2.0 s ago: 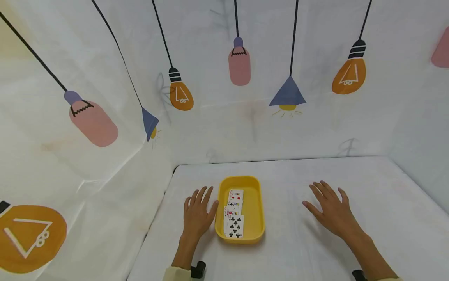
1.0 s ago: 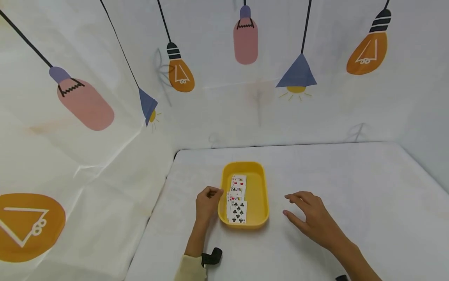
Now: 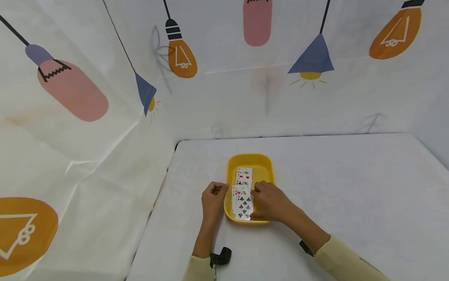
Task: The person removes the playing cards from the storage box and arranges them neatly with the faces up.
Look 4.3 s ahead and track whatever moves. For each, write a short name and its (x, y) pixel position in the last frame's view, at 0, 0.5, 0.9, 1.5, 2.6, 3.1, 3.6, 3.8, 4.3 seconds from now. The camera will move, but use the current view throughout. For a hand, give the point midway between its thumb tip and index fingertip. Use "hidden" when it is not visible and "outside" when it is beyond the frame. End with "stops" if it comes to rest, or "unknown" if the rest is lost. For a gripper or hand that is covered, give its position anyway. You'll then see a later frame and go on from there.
eight of clubs card: (244, 207) (244, 207) (245, 207) (246, 205) (265, 186) (275, 180) (286, 172) (288, 170) (290, 170)
right hand: (252, 210) (252, 212) (253, 210) (254, 209) (273, 191) (283, 186) (296, 178) (298, 177) (299, 175)

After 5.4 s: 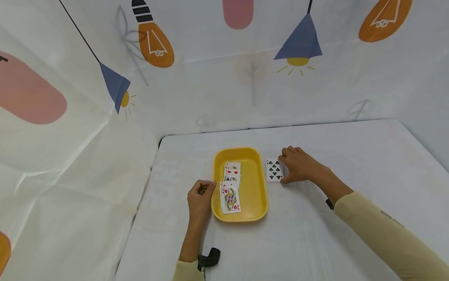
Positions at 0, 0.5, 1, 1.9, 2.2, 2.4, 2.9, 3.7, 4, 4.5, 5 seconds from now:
queen of hearts card: (231, 199) (231, 199) (231, 199) (231, 199) (231, 199) (231, 199) (231, 198) (230, 196) (232, 194) (240, 184) (250, 175)
right hand: (283, 174) (283, 174) (283, 171) (251, 190) (243, 196) (239, 199) (237, 202) (236, 200) (238, 198) (248, 188) (258, 179)

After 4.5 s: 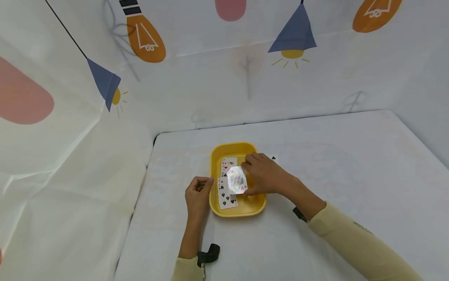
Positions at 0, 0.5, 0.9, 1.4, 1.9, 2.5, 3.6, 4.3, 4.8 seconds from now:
queen of hearts card: (237, 180) (247, 171) (256, 166) (266, 163) (277, 162) (284, 162) (288, 164) stops
right hand: (245, 184) (254, 174) (264, 170) (275, 168) (285, 166) (293, 166) (297, 167) (297, 166) (290, 169)

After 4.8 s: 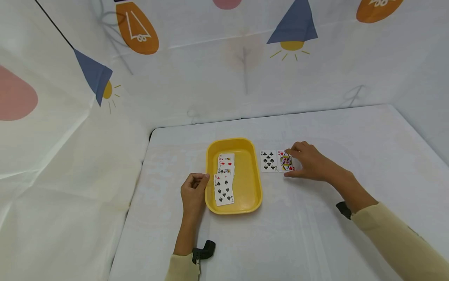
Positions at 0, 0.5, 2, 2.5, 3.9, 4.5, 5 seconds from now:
seven of spades card: (224, 191) (224, 191) (224, 191) (223, 191) (224, 190) (224, 186) (229, 179)
right hand: (288, 166) (276, 169) (237, 191) (231, 193) (228, 191) (230, 190) (236, 183)

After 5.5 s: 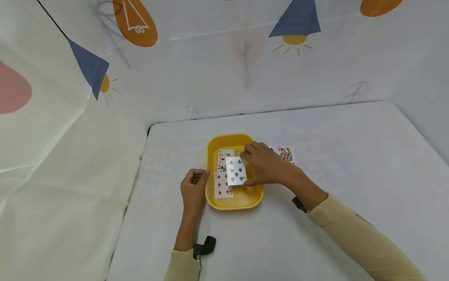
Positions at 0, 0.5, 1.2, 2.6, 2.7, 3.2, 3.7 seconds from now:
seven of spades card: (236, 171) (246, 164) (265, 157) (295, 155) (297, 155) (304, 156) (306, 154)
right hand: (244, 174) (254, 167) (274, 161) (305, 158) (307, 158) (313, 159) (316, 157)

